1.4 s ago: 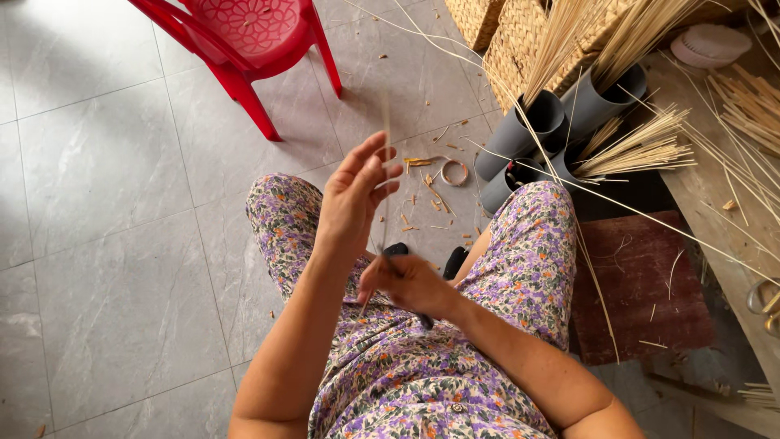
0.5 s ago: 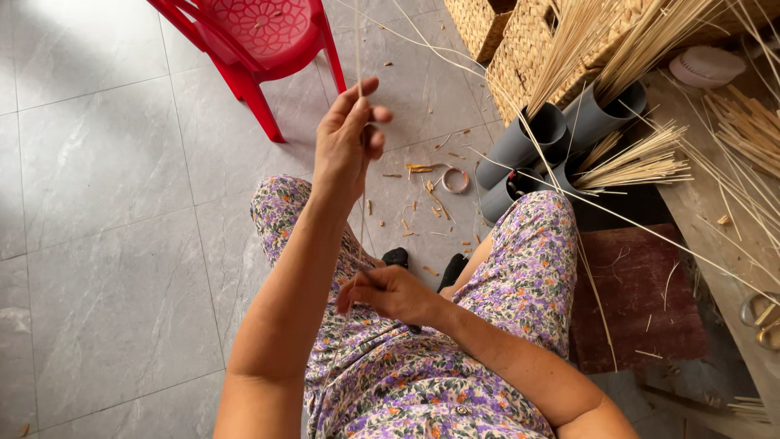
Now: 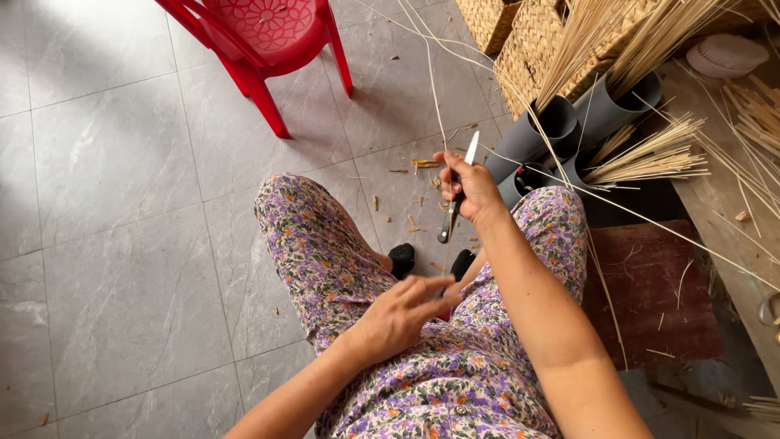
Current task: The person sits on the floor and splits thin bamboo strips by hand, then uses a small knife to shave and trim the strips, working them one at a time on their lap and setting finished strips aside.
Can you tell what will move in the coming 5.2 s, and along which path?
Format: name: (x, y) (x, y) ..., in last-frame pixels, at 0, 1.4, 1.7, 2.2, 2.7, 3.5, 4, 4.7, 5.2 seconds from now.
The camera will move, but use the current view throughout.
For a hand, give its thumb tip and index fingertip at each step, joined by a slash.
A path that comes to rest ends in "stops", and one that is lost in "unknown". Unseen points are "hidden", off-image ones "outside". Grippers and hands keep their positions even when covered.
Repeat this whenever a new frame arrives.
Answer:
small black-handled knife: (458, 189) (487, 264) (485, 264) (495, 299) (493, 301) (490, 304) (489, 303) (475, 293) (453, 278)
split bamboo strip: (436, 104) (357, 147) (360, 137) (364, 146) (360, 150) (359, 153) (359, 155) (352, 150) (400, 137)
left hand: (417, 313)/(453, 292) (450, 250)/(453, 221) (460, 238)/(465, 217) (467, 255)/(475, 225) (468, 257)/(476, 227) (474, 252)/(480, 229) (473, 254)/(478, 234) (456, 240)/(458, 226) (436, 253)/(439, 241)
right hand: (448, 154)/(438, 159) (462, 239)/(452, 240) (488, 247)/(463, 215) (505, 273)/(484, 232) (504, 277)/(486, 238) (499, 282)/(489, 239) (498, 277)/(487, 245) (477, 264)/(467, 236) (449, 268)/(444, 241)

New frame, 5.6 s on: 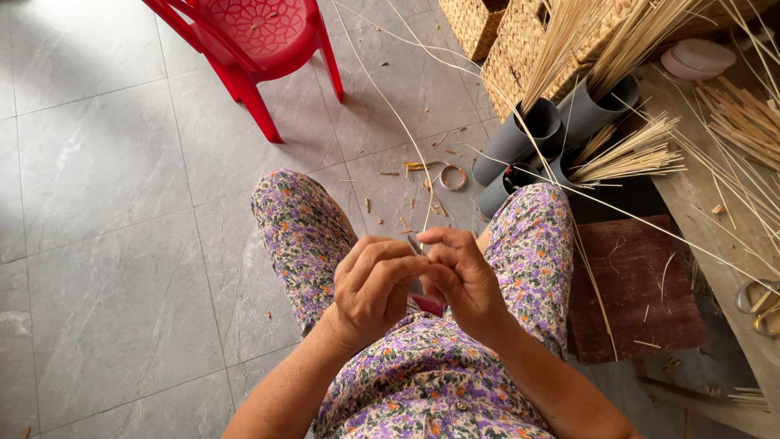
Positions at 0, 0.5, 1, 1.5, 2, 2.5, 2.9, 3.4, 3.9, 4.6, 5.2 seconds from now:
small black-handled knife: (420, 254) (422, 212) (403, 232) (398, 215) (471, 128) (411, 164) (378, 222) (435, 159) (391, 211) (469, 140) (405, 203)
split bamboo strip: (408, 134) (429, 176) (414, 181) (401, 205) (410, 214) (388, 208) (389, 201) (394, 223) (390, 220) (405, 222) (403, 215)
left hand: (419, 264)/(424, 259) (391, 336)/(390, 315) (382, 259)/(400, 271) (372, 299)/(386, 305) (316, 344)/(325, 344) (316, 320)/(326, 311) (373, 244)/(386, 258) (326, 325)/(337, 337) (356, 270)/(376, 265) (328, 317)/(339, 319) (389, 240)/(406, 236)
right hand: (433, 266)/(425, 236) (422, 221)/(419, 206) (400, 242)/(408, 218) (403, 222)/(400, 202) (467, 135)/(462, 128) (411, 175)/(409, 166) (383, 231)/(379, 218) (434, 170)/(431, 161) (396, 219)/(394, 208) (467, 150)/(463, 143) (411, 210)/(409, 198)

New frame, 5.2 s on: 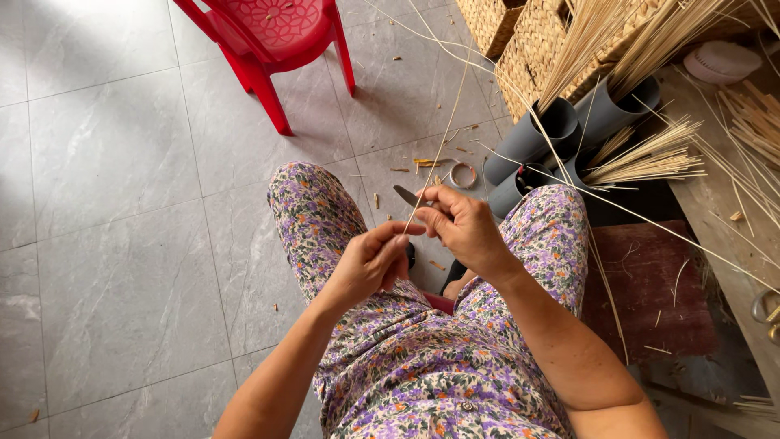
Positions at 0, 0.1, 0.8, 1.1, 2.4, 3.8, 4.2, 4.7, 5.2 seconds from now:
small black-handled knife: (417, 201) (421, 196) (489, 133) (489, 137) (441, 231) (559, 164) (518, 204) (627, 245) (641, 296)
split bamboo strip: (414, 213) (415, 211) (420, 225) (433, 204) (409, 228) (500, 199) (476, 219) (357, 136) (455, 165)
left hand: (400, 239)/(418, 235) (402, 234)/(418, 236) (351, 299)/(366, 294) (372, 275)/(384, 277) (386, 173)/(395, 151) (486, 137)/(481, 111) (473, 229)/(488, 235) (290, 45)/(305, 32) (458, 168)/(467, 170)
right hand: (423, 209)/(422, 197) (428, 202)/(426, 190) (487, 144)/(482, 141) (487, 147)/(483, 142) (405, 220)/(397, 231) (524, 136)/(510, 151) (494, 151)/(484, 157) (602, 244)/(603, 237) (617, 286)/(642, 280)

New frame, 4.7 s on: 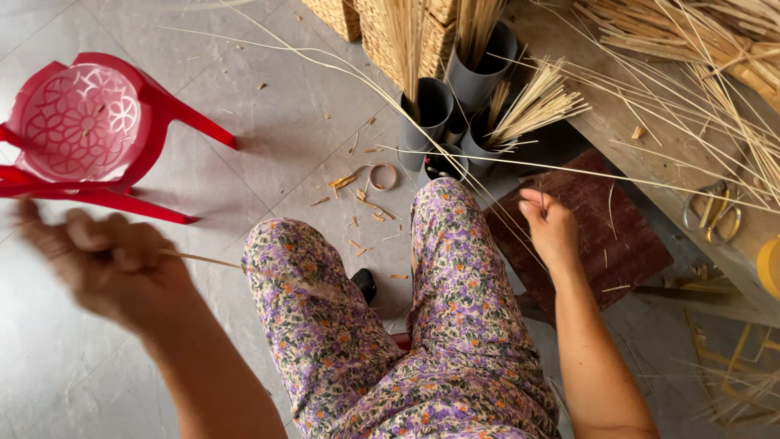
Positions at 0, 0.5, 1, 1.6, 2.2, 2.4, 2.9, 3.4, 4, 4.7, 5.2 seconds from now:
small black-handled knife: (540, 201) (577, 232) (567, 245) stops
split bamboo strip: (201, 259) (346, 195) (338, 190) (338, 190) (354, 188) (363, 158) (337, 169) (330, 194) (317, 184) (262, 164) (268, 170)
thin bamboo strip: (445, 156) (445, 156) (445, 156) (448, 172) (356, 170) (372, 163) (353, 167) (356, 180) (335, 177) (276, 127) (285, 114)
left hand: (51, 228)/(65, 200) (350, 197)/(361, 194) (342, 195)/(353, 193) (353, 205)/(363, 201) (380, 239)/(395, 233) (374, 238)/(396, 232) (371, 237)/(386, 233) (379, 258)/(393, 254) (356, 251)/(367, 244) (279, 233)/(295, 221) (281, 253)/(298, 249)
right hand: (520, 204)/(520, 195) (557, 226)/(577, 211) (519, 255)/(534, 229) (478, 225)/(469, 226) (394, 245)/(389, 253) (378, 187)/(374, 196) (352, 172)/(344, 173) (345, 156)/(337, 155) (379, 156)/(367, 161) (433, 225)/(434, 219) (416, 248)/(418, 233)

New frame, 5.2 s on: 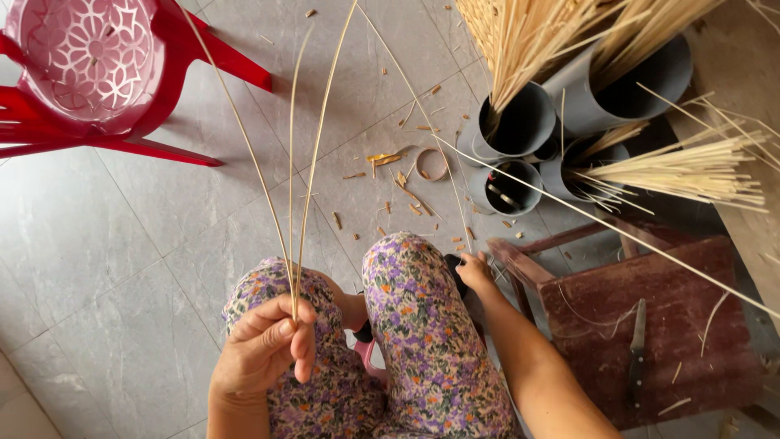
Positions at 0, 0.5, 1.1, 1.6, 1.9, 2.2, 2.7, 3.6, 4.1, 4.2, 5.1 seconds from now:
split bamboo strip: (286, 201) (283, 200) (287, 194) (289, 206) (283, 200) (313, 211) (358, 265) (325, 248) (336, 236) (336, 237) (312, 217)
thin bamboo strip: (314, 152) (315, 147) (315, 140) (319, 158) (309, 151) (324, 177) hidden hidden hidden hidden hidden
thin bamboo strip: (433, 132) (430, 125) (443, 111) (424, 126) (365, 140) (394, 153) (350, 316) hidden hidden hidden hidden
long bamboo strip: (628, 235) (628, 235) (628, 235) (628, 235) (628, 235) (628, 235) (628, 235) (628, 235) outside outside (606, 380)
left hand: (286, 321)/(307, 315) (293, 322)/(311, 321) (297, 312)/(316, 311) (299, 320)/(318, 318) (299, 313)/(316, 311) (332, 298)/(351, 292) (384, 336)/(403, 322) (377, 333)/(387, 333) (370, 342)/(382, 341) (370, 343)/(381, 342) (378, 350)/(386, 350)
right hand: (450, 261)/(457, 242) (450, 258)/(463, 244) (446, 224)/(452, 219) (403, 270)/(405, 265) (424, 249)/(423, 247) (465, 204)/(447, 208) (404, 362)/(401, 350) (551, 270)/(546, 257) (691, 220)/(680, 213) (699, 226)/(686, 216) outside

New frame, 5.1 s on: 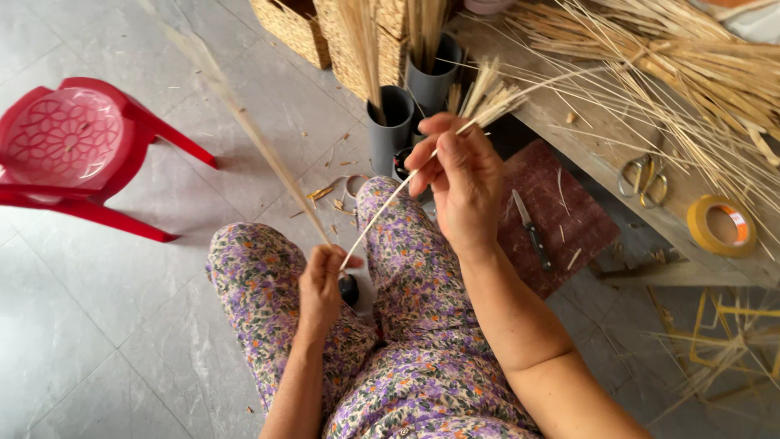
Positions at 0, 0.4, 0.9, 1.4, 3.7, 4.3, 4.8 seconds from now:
split bamboo strip: (266, 149) (232, 197) (215, 175) (168, 205) (202, 203) (207, 188) (227, 180)
long bamboo strip: (445, 144) (325, 137) (350, 149) (398, 144) (399, 235) (479, 212) (254, 157)
left hand: (336, 253)/(343, 256) (282, 259)/(291, 259) (283, 261)/(291, 264) (241, 266)/(249, 265) (276, 242)/(282, 240) (277, 234)/(284, 234) (290, 241)/(300, 239)
right hand: (455, 134)/(433, 125) (327, 180)/(313, 165) (405, 96)/(380, 87) (675, 34)/(659, 21) (348, 236)/(339, 244) (712, 141)/(695, 145) (501, 161)/(483, 156)

